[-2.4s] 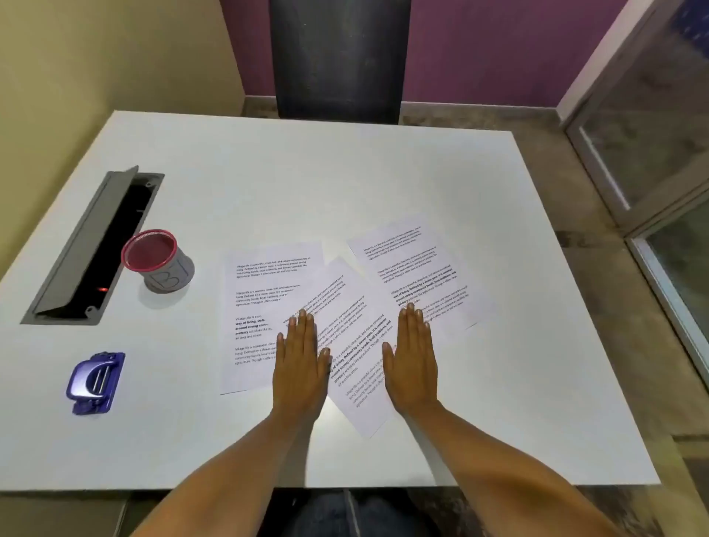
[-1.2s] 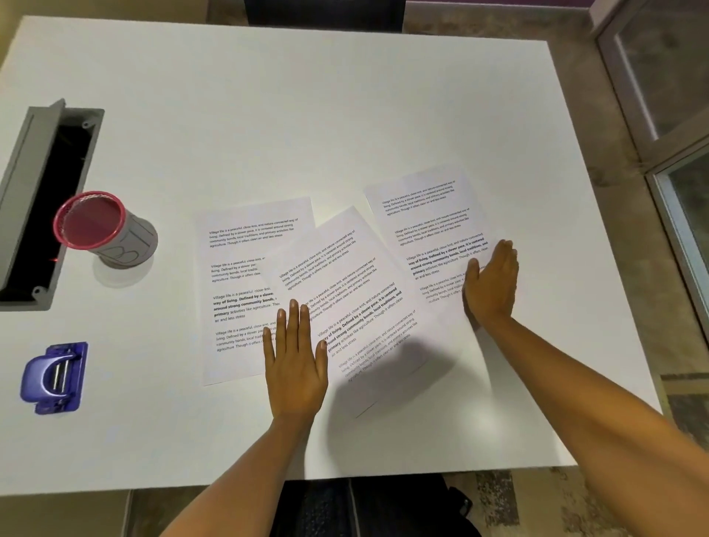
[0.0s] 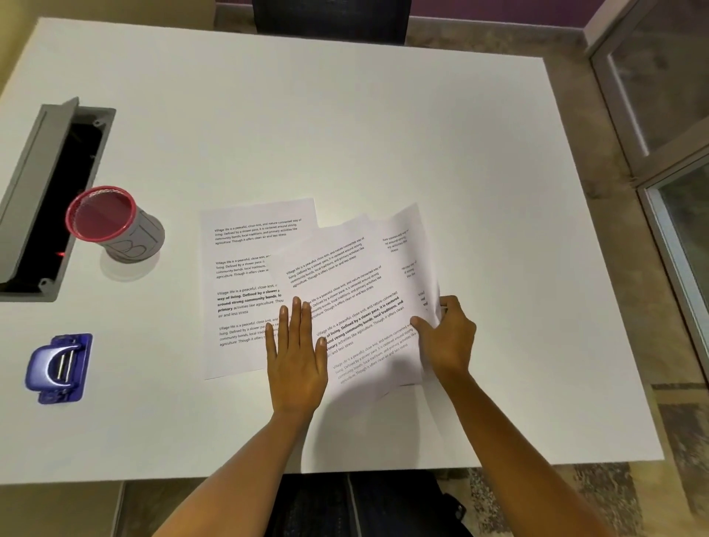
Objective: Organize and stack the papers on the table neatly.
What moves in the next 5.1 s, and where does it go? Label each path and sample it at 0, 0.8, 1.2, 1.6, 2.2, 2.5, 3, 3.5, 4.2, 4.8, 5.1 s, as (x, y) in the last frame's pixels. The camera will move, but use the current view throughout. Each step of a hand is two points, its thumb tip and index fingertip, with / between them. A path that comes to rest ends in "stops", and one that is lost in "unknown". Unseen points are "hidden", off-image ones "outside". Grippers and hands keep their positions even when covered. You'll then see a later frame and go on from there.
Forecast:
stack of printed paper sheets: (346, 304) (312, 245) (262, 284) (266, 286) (272, 285) (274, 290) (284, 281) (316, 291) (346, 286) stops
left hand: (317, 337)/(300, 307) (188, 317)/(197, 300) (137, 321)/(185, 309) (196, 310)/(214, 316) (248, 314)/(222, 301) (249, 317)/(224, 301) (217, 287)/(203, 277) (250, 269)/(250, 262) (258, 260)/(250, 255) (253, 270)/(263, 274) (259, 279)/(270, 282)
right hand: (414, 318)/(436, 307) (390, 270)/(399, 266) (314, 289)/(322, 287) (315, 298)/(346, 287) (316, 309)/(336, 290) (313, 302)/(326, 288) (352, 298)/(356, 286) (386, 293)/(387, 279) (410, 283)/(422, 271) (414, 280)/(420, 266) (412, 286)/(422, 274)

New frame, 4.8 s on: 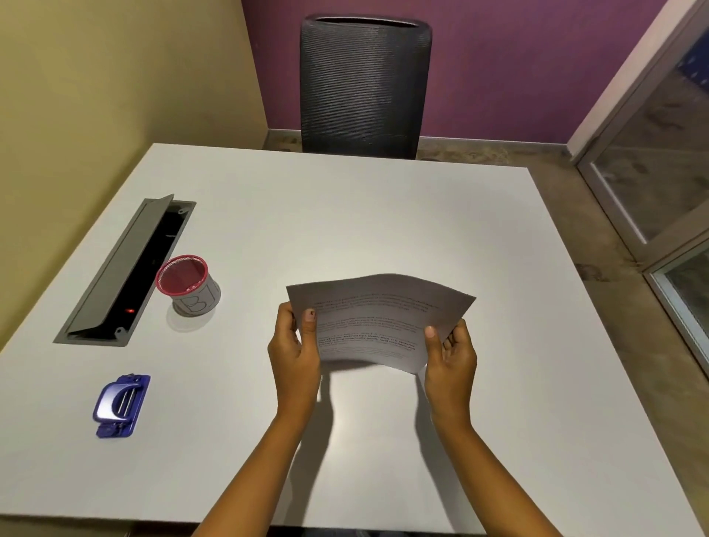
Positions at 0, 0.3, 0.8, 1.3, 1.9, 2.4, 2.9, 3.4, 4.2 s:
stack of printed paper sheets: (374, 322) (376, 327) (381, 322) (384, 329) (372, 322) (358, 278) (364, 325) (367, 337) (370, 340)
left hand: (308, 310)/(315, 313) (309, 319)/(319, 320) (316, 333)/(326, 325) (323, 342)/(333, 332) (309, 331)/(321, 329) (298, 321)/(306, 311) (277, 313)/(282, 299) (295, 346)/(292, 333) (292, 352)/(291, 337)
right hand: (428, 327)/(433, 314) (428, 333)/(435, 321) (428, 339)/(433, 326) (424, 349)/(431, 336) (432, 351)/(441, 340) (422, 352)/(422, 337) (452, 338)/(449, 327) (442, 357)/(441, 353) (447, 364)/(443, 358)

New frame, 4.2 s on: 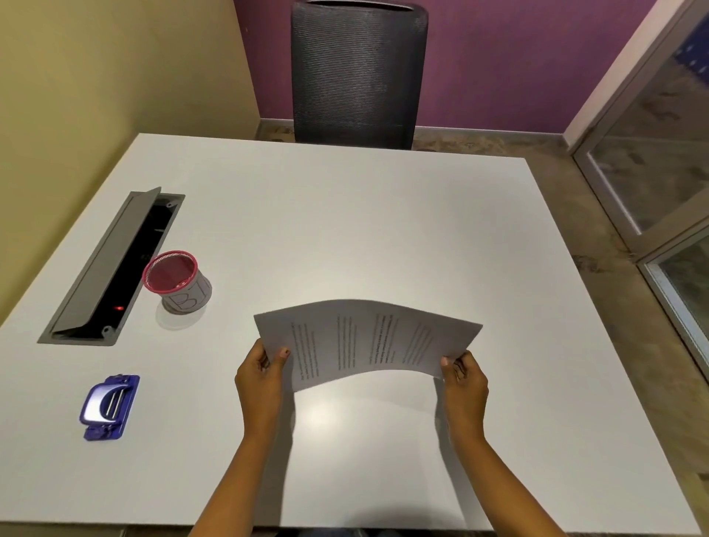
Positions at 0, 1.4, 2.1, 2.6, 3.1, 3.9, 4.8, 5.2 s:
stack of printed paper sheets: (366, 338) (385, 304) (368, 315) (370, 324) (371, 330) (371, 312) (380, 294) (372, 309)
left hand: (285, 350)/(284, 336) (280, 329)/(293, 322) (311, 319)/(315, 305) (307, 335)/(317, 330) (306, 349)/(317, 342) (306, 314)/(311, 309) (273, 305)/(262, 278) (283, 316)/(281, 300)
right hand: (444, 361)/(440, 354) (430, 335)/(437, 317) (422, 327)/(422, 318) (421, 341)/(421, 331) (423, 349)/(422, 339) (436, 341)/(441, 328) (462, 328)/(463, 309) (451, 333)/(454, 317)

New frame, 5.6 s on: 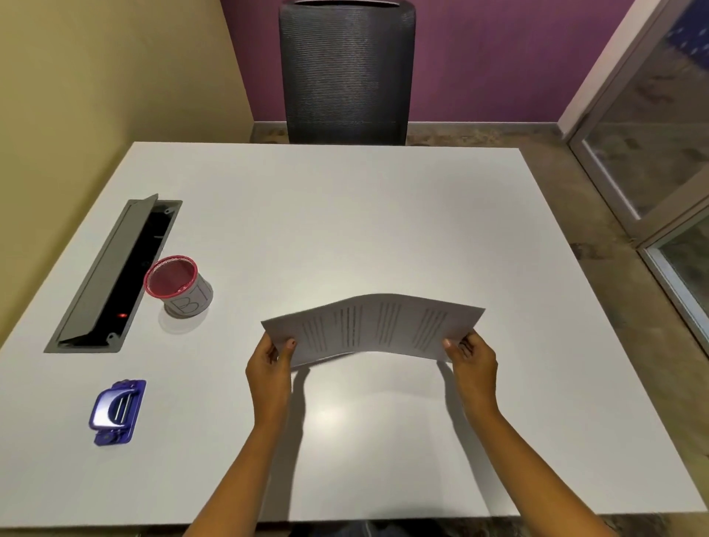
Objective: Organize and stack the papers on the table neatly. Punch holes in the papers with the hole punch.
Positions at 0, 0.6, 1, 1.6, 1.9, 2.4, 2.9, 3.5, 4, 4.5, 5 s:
stack of printed paper sheets: (371, 326) (370, 331) (372, 331) (354, 311) (350, 313) (352, 337) (349, 350) (358, 356) (374, 362) (371, 355) (368, 349)
blue hole punch: (117, 412) (117, 412) (117, 412) (117, 412) (117, 412) (117, 412) (113, 415) (186, 392) (287, 362) (293, 359) (289, 356)
left hand: (291, 341)/(294, 330) (291, 344)/(295, 332) (291, 351)/(299, 348) (287, 360)/(287, 349) (306, 379)/(306, 371) (204, 403)/(193, 392) (100, 416)/(78, 419) (178, 397)/(178, 393) (276, 368)/(282, 364) (283, 353)/(276, 358) (282, 349)/(281, 354)
right hand: (447, 342)/(446, 332) (445, 347)/(446, 331) (447, 348)/(447, 334) (398, 366)/(401, 356) (382, 356)/(382, 347) (394, 362)/(391, 351) (391, 364)/(396, 368) (402, 372)/(403, 374) (419, 377)/(420, 373) (417, 371)/(414, 364) (414, 365)/(412, 358)

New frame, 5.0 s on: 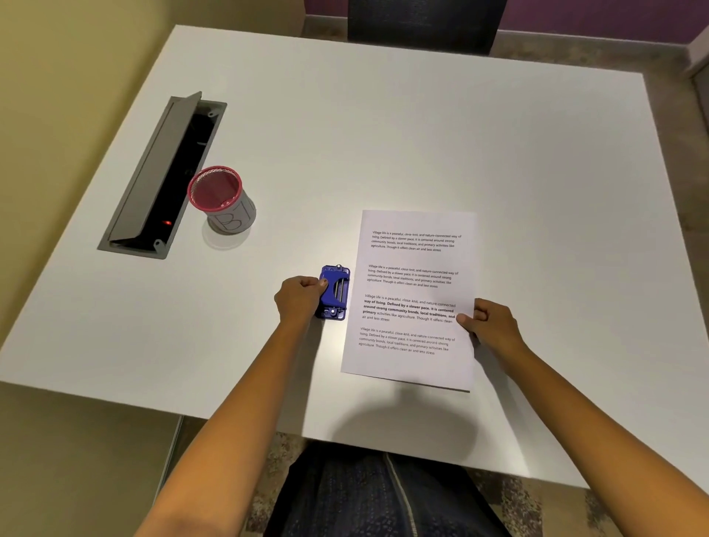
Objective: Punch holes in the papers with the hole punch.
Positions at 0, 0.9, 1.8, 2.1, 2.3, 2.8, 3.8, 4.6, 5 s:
stack of printed paper sheets: (412, 295) (391, 295) (392, 303) stops
left hand: (324, 281)/(322, 286) (323, 282)/(321, 285) (332, 285)/(325, 288) (333, 285)/(325, 288) (333, 285)/(325, 288) (333, 285)/(325, 289) (332, 286)/(325, 288) (319, 244)/(293, 234) (323, 251)/(298, 235)
right hand: (460, 319)/(459, 312) (438, 318)/(437, 308) (440, 325)/(441, 322) (441, 323)/(438, 313) (440, 323)/(437, 309) (440, 316)/(445, 313) stops

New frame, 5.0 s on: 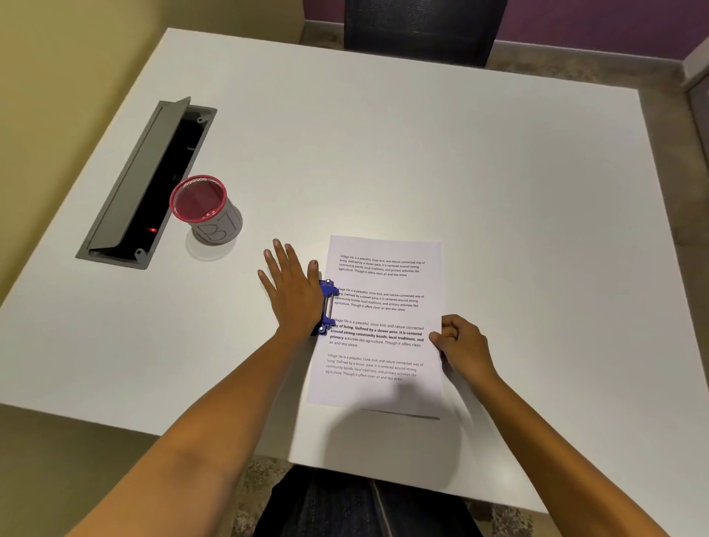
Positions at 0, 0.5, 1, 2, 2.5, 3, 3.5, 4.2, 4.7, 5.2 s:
stack of printed paper sheets: (379, 321) (379, 321) (378, 322) (379, 323) (396, 328) (427, 314) (427, 294) (440, 296) (456, 305) (465, 278)
left hand: (310, 265)/(285, 248) (308, 267)/(287, 247) (304, 270)/(286, 247) (311, 267)/(292, 249) (312, 274)/(301, 255) (325, 281)/(325, 265) (349, 302)/(354, 306) (327, 263)/(339, 268) (367, 239)/(368, 242) (344, 252)/(374, 260)
right hand: (434, 336)/(435, 331) (435, 335)/(436, 332) (433, 333)/(435, 330) (434, 339)/(434, 335) (451, 351)/(451, 339) (485, 347)/(487, 333) (489, 339)/(491, 322) (511, 352)/(515, 331) (522, 355)/(525, 334) (534, 333)/(540, 315)

